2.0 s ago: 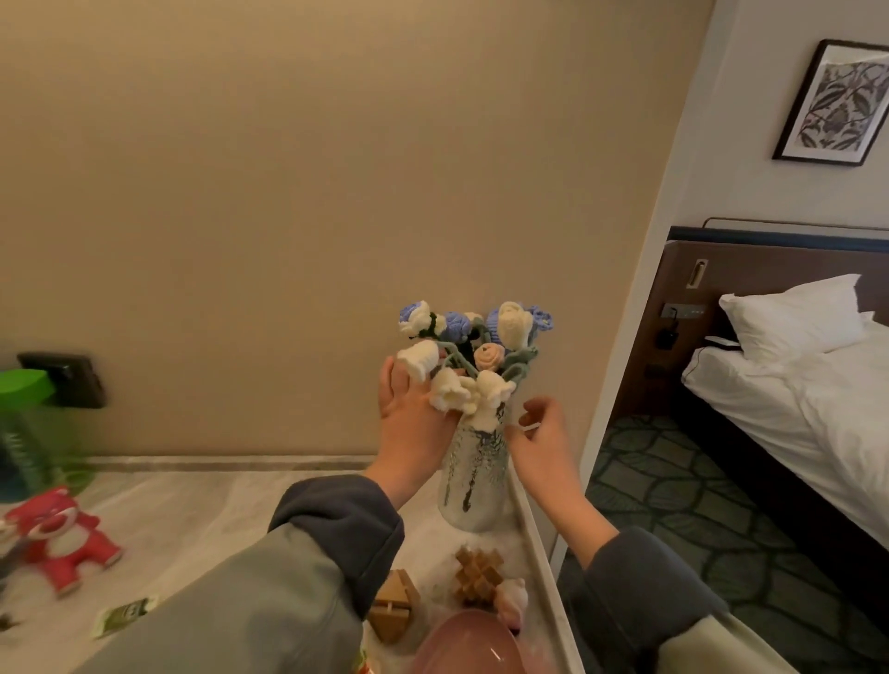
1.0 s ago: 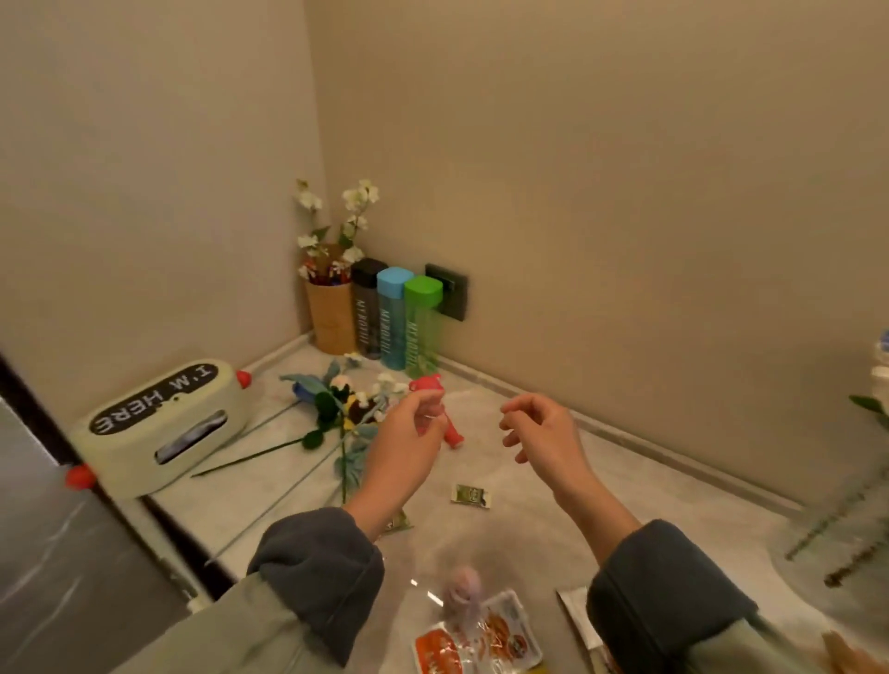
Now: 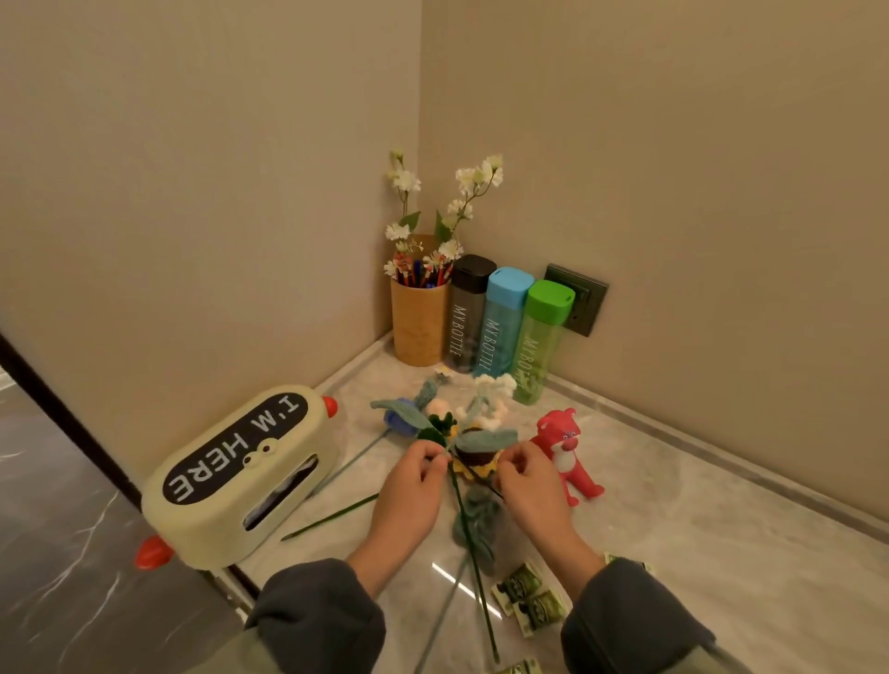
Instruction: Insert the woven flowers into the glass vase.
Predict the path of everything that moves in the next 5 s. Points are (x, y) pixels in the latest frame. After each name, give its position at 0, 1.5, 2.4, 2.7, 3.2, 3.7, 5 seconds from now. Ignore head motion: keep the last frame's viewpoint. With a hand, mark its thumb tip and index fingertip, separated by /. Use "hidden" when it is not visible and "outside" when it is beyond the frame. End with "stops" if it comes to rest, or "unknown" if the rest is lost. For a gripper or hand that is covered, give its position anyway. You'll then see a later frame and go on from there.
blue crochet tulip: (401, 418) outside hidden hidden hidden hidden outside
crochet sprig of small white and peach blossoms: (488, 400) (826, 311) outside outside outside outside outside
left hand: (443, 452)/(451, 454) outside/(858, 465) outside outside outside outside outside
right hand: (503, 461)/(495, 463) (832, 525)/(842, 509) unknown

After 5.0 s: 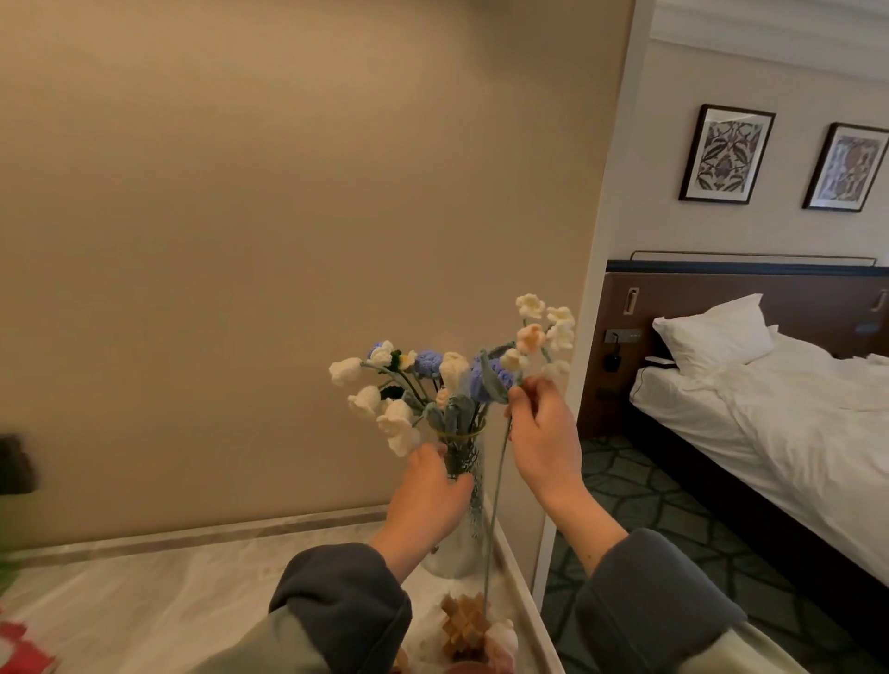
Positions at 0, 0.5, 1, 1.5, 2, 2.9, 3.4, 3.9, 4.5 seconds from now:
blue crochet tulip: (486, 379) (471, 372) (426, 383) (415, 377) (404, 361) (403, 363) (402, 366) (398, 366) (414, 375)
crochet sprig of small white and peach blossoms: (539, 338) (512, 355) (484, 338) (539, 313) (577, 251) (570, 216) (477, 312) (479, 374) (496, 392)
bunch of white and blue crochet flowers: (410, 386) (408, 382) (432, 356) (434, 359) (434, 357) (431, 359) (423, 357) (425, 358) (435, 367)
left hand: (468, 468)/(446, 440) (476, 445)/(432, 399) (471, 428)/(456, 392) (459, 416)/(446, 391) (450, 399)/(445, 371) (447, 399)/(445, 372) (446, 402)/(443, 375) (451, 395)/(442, 361) (431, 435)/(394, 411)
right hand: (513, 385)/(508, 399) (486, 393)/(472, 393) (477, 389)/(469, 394) (508, 357)/(505, 366) (537, 292)/(533, 289) (532, 265)/(525, 263) (472, 346)/(474, 358) (464, 403)/(461, 415) (463, 454)/(468, 451)

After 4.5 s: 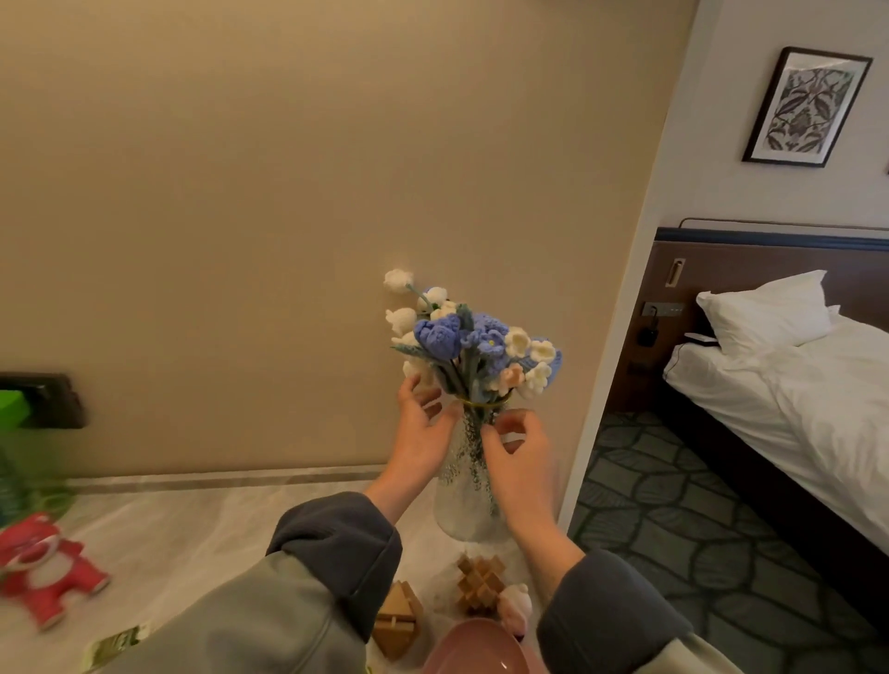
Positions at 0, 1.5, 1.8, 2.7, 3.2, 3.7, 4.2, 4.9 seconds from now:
pink crochet rose with dark green leaf: hidden outside outside outside (281, 303) (544, 242) (496, 202) (460, 316)
crochet sunflower: hidden outside outside outside (226, 370) (408, 302) (415, 281) (394, 311)
left hand: (454, 400)/(419, 374) outside outside outside (194, 455)/(222, 458) (407, 378)/(432, 369) (407, 350)/(433, 339) (392, 386)/(417, 379)
right hand: (486, 422)/(491, 420) outside outside outside (233, 423)/(234, 418) (468, 346)/(468, 358) (469, 303)/(470, 328) (459, 366)/(467, 394)

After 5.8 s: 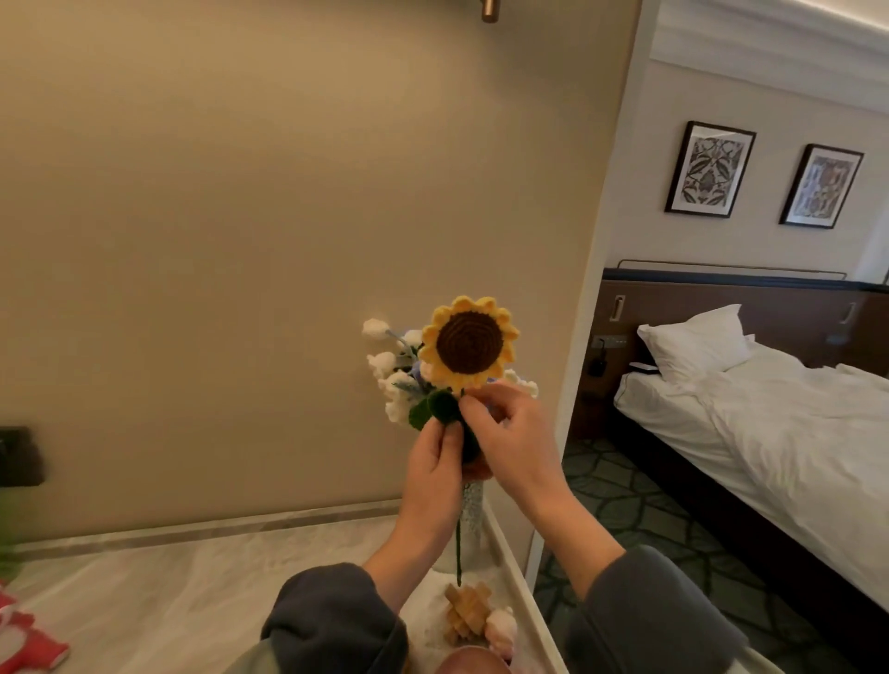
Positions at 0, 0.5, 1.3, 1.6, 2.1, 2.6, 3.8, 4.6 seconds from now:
pink crochet rose with dark green leaf: (411, 360) (391, 366) stops
crochet sunflower: (469, 342) (595, 225) (492, 208) (473, 228) (478, 205) (460, 212) (465, 308) (465, 308)
left hand: (456, 421)/(476, 402) (484, 386)/(497, 363) (449, 343)/(447, 309) (450, 351)/(449, 310) (442, 350)/(440, 310) (442, 350)/(441, 311) (456, 383)/(457, 338) (195, 538)/(199, 502)
right hand: (460, 395)/(452, 398) (564, 282)/(558, 297) (480, 254)/(478, 269) (471, 268)/(468, 279) (468, 249)/(465, 262) (460, 258)/(457, 273) (483, 366)/(462, 362) (261, 532)/(233, 545)

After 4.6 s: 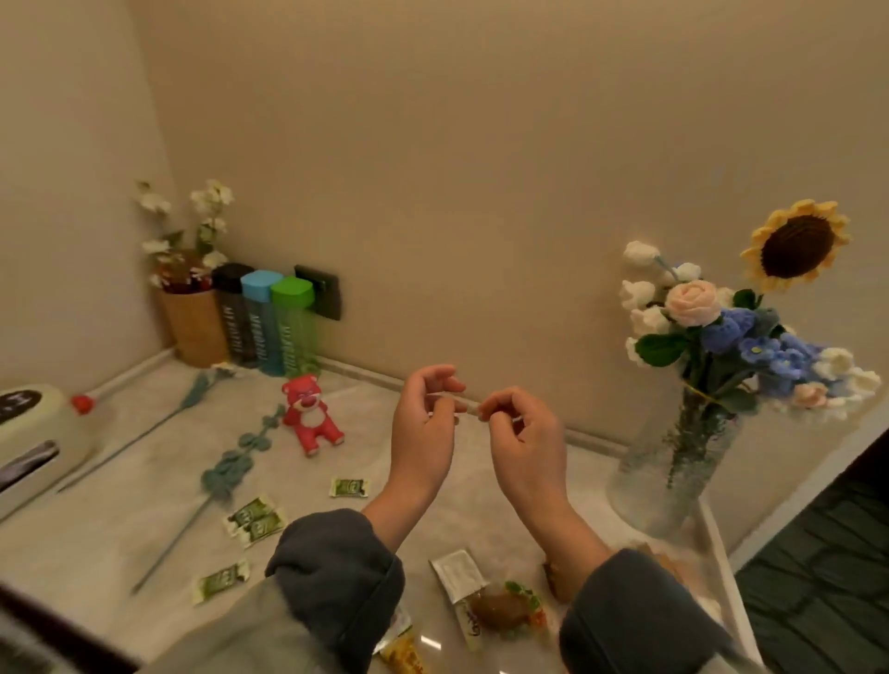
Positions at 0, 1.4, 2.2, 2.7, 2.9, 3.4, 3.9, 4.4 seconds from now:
green crochet eucalyptus sprig: (239, 459) (205, 434) (174, 410) (237, 328) (295, 288) (773, 317) outside outside
white crochet daisy with yellow centre: (222, 370) (166, 345) (201, 383) (233, 270) (297, 231) (624, 224) outside outside
left hand: (446, 398)/(456, 370) (159, 426)/(166, 399) (168, 451)/(170, 441) (270, 383)/(277, 385) (349, 371)/(351, 368) (601, 390)/(605, 397) (768, 306)/(779, 328) (802, 284)/(816, 306)
right hand: (496, 415)/(478, 416) (232, 431)/(255, 432) (225, 403)/(231, 410) (317, 331)/(318, 336) (379, 315)/(382, 316) (645, 377)/(670, 352) outside outside

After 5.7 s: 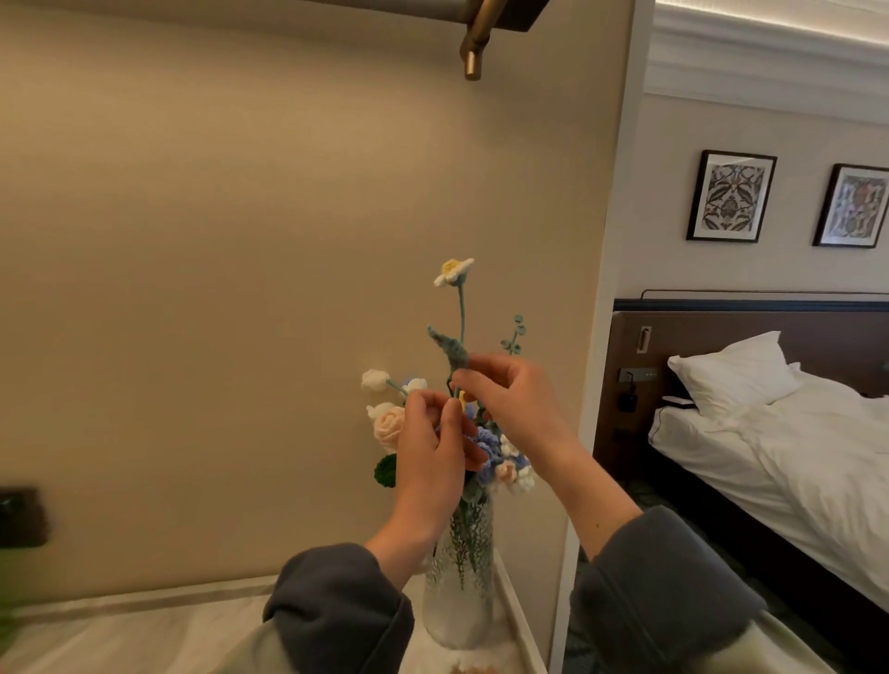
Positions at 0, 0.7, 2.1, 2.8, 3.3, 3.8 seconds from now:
white crochet daisy with yellow centre: (453, 272) (544, 185) (521, 205) (449, 243) (447, 240) (434, 328)
left hand: (453, 397)/(459, 410) (480, 363)/(464, 330) (429, 355)/(449, 324) (441, 302)/(433, 271) (443, 300)/(450, 281) (444, 346)/(451, 356)
right hand: (457, 373)/(452, 372) (525, 282)/(512, 283) (498, 299)/(484, 292) (457, 326)/(440, 329) (454, 319)/(438, 312) (451, 401)/(437, 394)

